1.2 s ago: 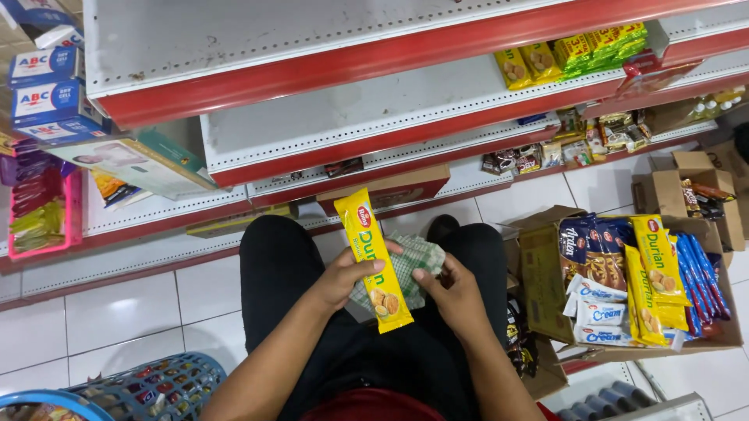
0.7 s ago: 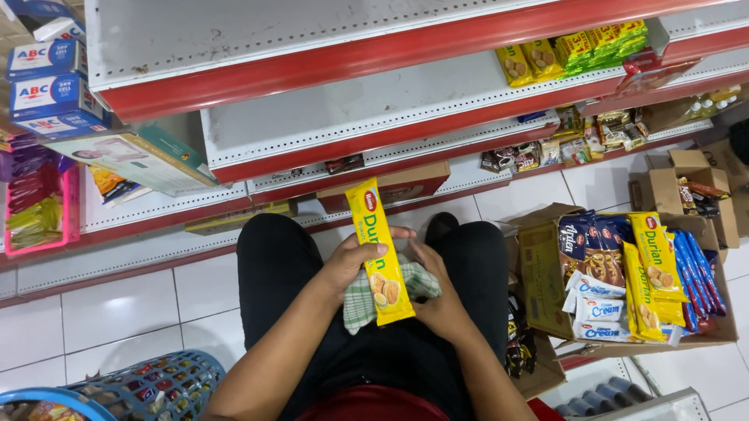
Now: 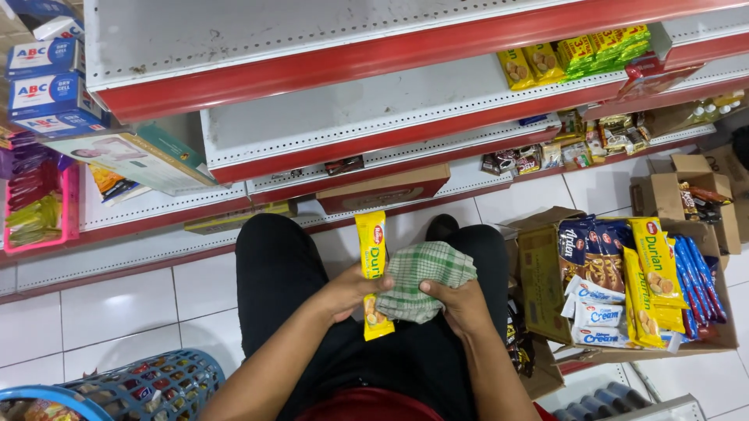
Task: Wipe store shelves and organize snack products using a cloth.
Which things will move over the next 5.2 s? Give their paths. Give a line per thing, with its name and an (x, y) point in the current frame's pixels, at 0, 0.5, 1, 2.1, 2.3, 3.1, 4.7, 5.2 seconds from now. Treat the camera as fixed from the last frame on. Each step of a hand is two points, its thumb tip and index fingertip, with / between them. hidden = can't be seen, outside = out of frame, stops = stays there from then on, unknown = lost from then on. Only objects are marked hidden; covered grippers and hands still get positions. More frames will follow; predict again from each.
yellow Durian biscuit pack: (373, 271) (377, 265) (390, 292) (385, 298) (360, 244) (424, 210) (506, 82) (504, 81)
green checkered cloth: (424, 278) (423, 268) (452, 233) (405, 240) (373, 282) (438, 273) hidden hidden
left hand: (393, 273)/(394, 263) (393, 250)/(398, 253) (398, 264)/(405, 242) (373, 233)/(416, 232) (333, 210)/(369, 201) (423, 269)/(426, 226) unknown
right hand: (420, 284)/(424, 260) (423, 311)/(424, 254) (454, 257)/(449, 223) (404, 273)/(402, 228) (385, 316)/(362, 282) (451, 272)/(439, 258) (511, 98)/(506, 102) (511, 94)/(504, 101)

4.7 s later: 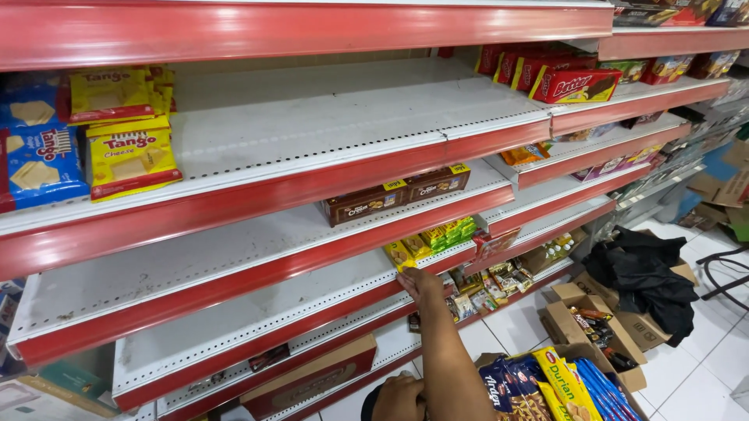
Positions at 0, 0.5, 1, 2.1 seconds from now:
green checkered cloth: hidden hidden (427, 401) (447, 392)
right hand: (408, 266)/(407, 269) (409, 263)/(405, 268) (389, 264)/(392, 242) (527, 392)/(534, 387)

